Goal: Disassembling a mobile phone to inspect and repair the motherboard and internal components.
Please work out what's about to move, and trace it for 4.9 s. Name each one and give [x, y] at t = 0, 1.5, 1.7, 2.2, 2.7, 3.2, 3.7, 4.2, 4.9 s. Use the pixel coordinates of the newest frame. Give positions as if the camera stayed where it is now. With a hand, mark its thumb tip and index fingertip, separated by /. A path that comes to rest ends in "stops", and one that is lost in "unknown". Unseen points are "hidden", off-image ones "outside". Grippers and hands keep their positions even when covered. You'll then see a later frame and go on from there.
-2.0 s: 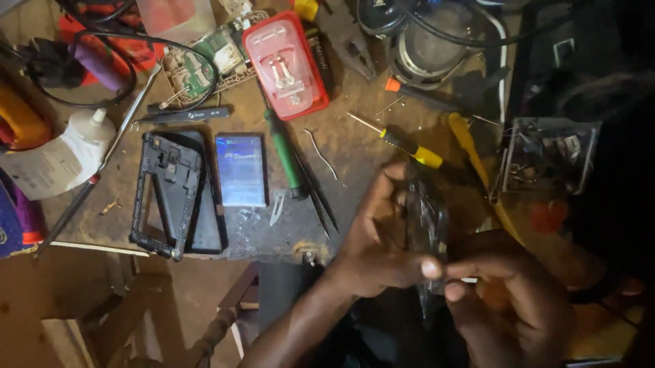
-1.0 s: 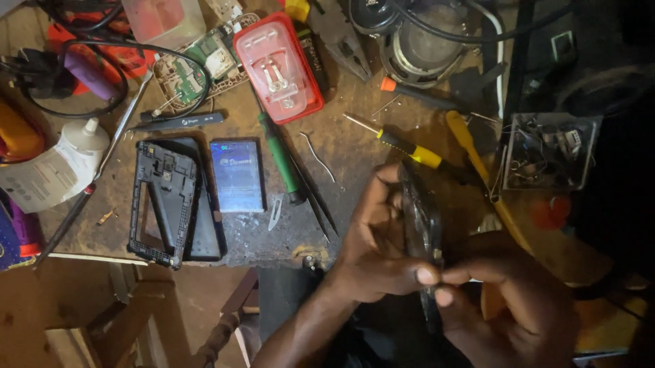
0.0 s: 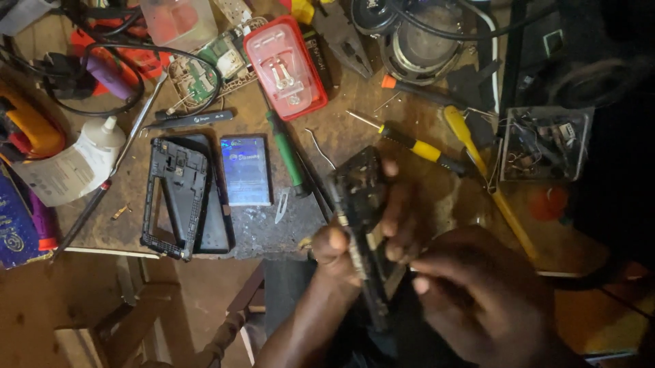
opened smartphone with cracked screen: [367, 227] [378, 245] [377, 244] [375, 241] [374, 243] [376, 243] [377, 225] [380, 219] [383, 218]
left hand: [336, 240]/[391, 172] [333, 267]/[439, 190] [328, 265]/[438, 190] [326, 262]/[436, 189] [326, 263]/[436, 189] [331, 265]/[438, 187] [350, 244]/[398, 211] [361, 220]/[418, 157] [363, 229]/[407, 147]
right hand: [414, 282]/[405, 267] [393, 315]/[370, 287] [386, 308]/[370, 283] [386, 304]/[368, 283] [389, 312]/[368, 284] [386, 302]/[370, 281] [387, 288]/[379, 265] [394, 264]/[389, 254] [400, 262]/[394, 246]

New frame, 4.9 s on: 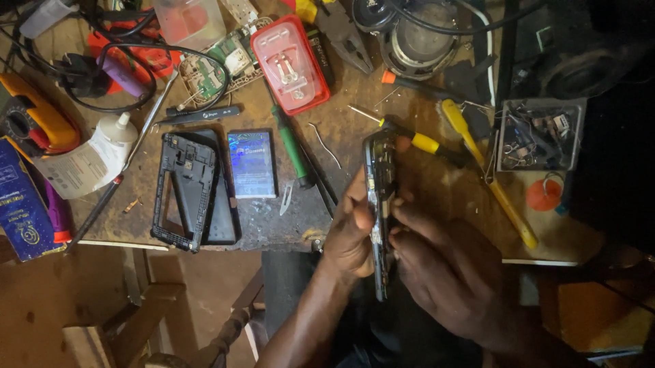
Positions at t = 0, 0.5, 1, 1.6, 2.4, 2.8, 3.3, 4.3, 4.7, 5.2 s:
opened smartphone with cracked screen: [381, 208] [380, 208] [381, 212] [383, 217] [394, 215] [390, 212] [395, 210] [400, 211] stops
left hand: [361, 217]/[403, 141] [367, 216]/[404, 145] [373, 224]/[398, 147] [379, 221]/[396, 152] [395, 259]/[403, 137] [400, 250]/[399, 137] [405, 254]/[395, 133] [423, 279]/[372, 148] [424, 280]/[376, 148] [425, 285]/[373, 151]
right hand: [397, 248]/[391, 233] [398, 252]/[394, 232] [396, 254]/[390, 232] [400, 256]/[396, 235] [411, 254]/[403, 231] [408, 246]/[402, 229] [410, 244]/[408, 225] [427, 258]/[429, 251] [425, 258]/[431, 255] [427, 258]/[430, 257]

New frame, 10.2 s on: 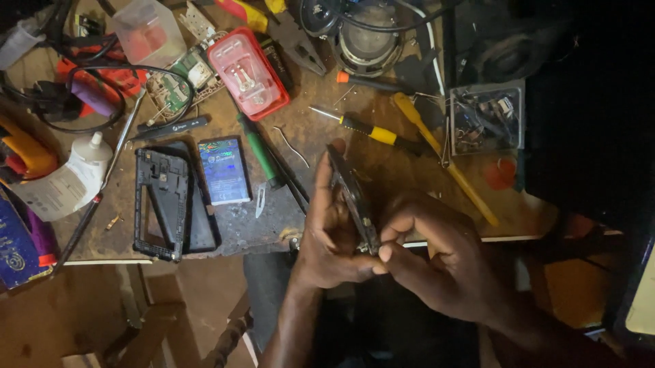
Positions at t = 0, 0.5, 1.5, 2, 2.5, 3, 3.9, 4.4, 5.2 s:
opened smartphone with cracked screen: [354, 201] [348, 204] [323, 226] [321, 254] [295, 310] [244, 339] [240, 348] [236, 349] [236, 324]
left hand: [383, 267]/[330, 145] [375, 265]/[330, 142] [316, 280]/[354, 220] [310, 312]/[352, 220] outside/[339, 248] outside/[282, 314] outside/[278, 311] outside/[277, 307] outside/[281, 260]
right hand: [380, 248]/[384, 248] [379, 246]/[376, 240] [338, 276]/[333, 253] [332, 302]/[326, 288] [306, 344]/[302, 340] outside/[245, 361] [259, 364]/outside [256, 361]/outside [241, 353]/[237, 333]

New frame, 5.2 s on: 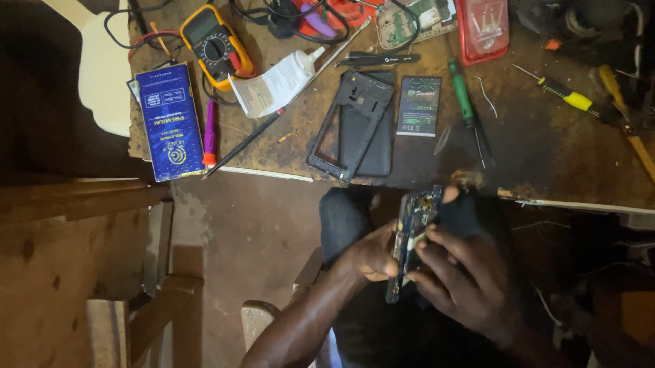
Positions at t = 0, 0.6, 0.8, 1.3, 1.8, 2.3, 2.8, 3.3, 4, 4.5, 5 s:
opened smartphone with cracked screen: [412, 239] [413, 228] [413, 229] [414, 225] [421, 211] [417, 205] stops
left hand: [396, 271]/[451, 194] [414, 261]/[436, 176] [417, 259]/[435, 176] [420, 250]/[415, 163] [434, 255]/[404, 163] [432, 247]/[398, 159] [432, 242]/[393, 156] stops
right hand: [411, 268]/[421, 244] [419, 258]/[422, 228] [423, 259]/[425, 226] [428, 253]/[426, 229] [444, 240]/[431, 238] [438, 237]/[427, 239] [434, 232]/[429, 228] [431, 231]/[427, 239] [432, 229]/[431, 247] [433, 230]/[432, 245] [432, 229]/[431, 240]

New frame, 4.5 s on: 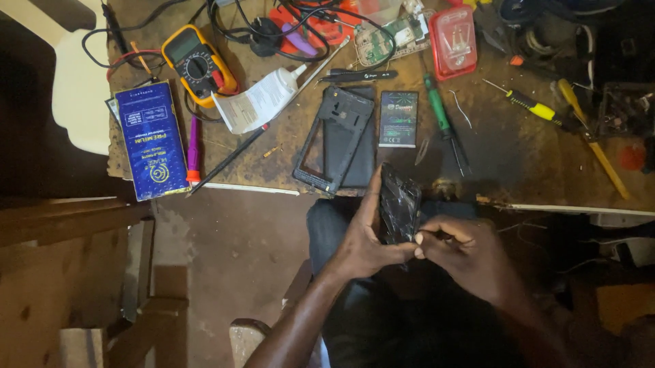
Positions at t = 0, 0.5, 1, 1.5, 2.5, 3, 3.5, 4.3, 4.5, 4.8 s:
opened smartphone with cracked screen: [400, 210] [398, 210] [398, 211] [393, 206] stops
left hand: [418, 246]/[376, 166] [416, 248]/[375, 166] [407, 247]/[371, 165] [409, 253]/[369, 170] [415, 247]/[373, 165] [416, 249]/[374, 164] [404, 251]/[364, 169] [411, 254]/[369, 170] stops
right hand: [418, 238]/[418, 252] [417, 237]/[417, 248] [415, 236]/[415, 242] [408, 239]/[411, 238] [409, 244]/[418, 250] [409, 242]/[415, 248] [407, 235]/[414, 243] [405, 238]/[410, 235] stops

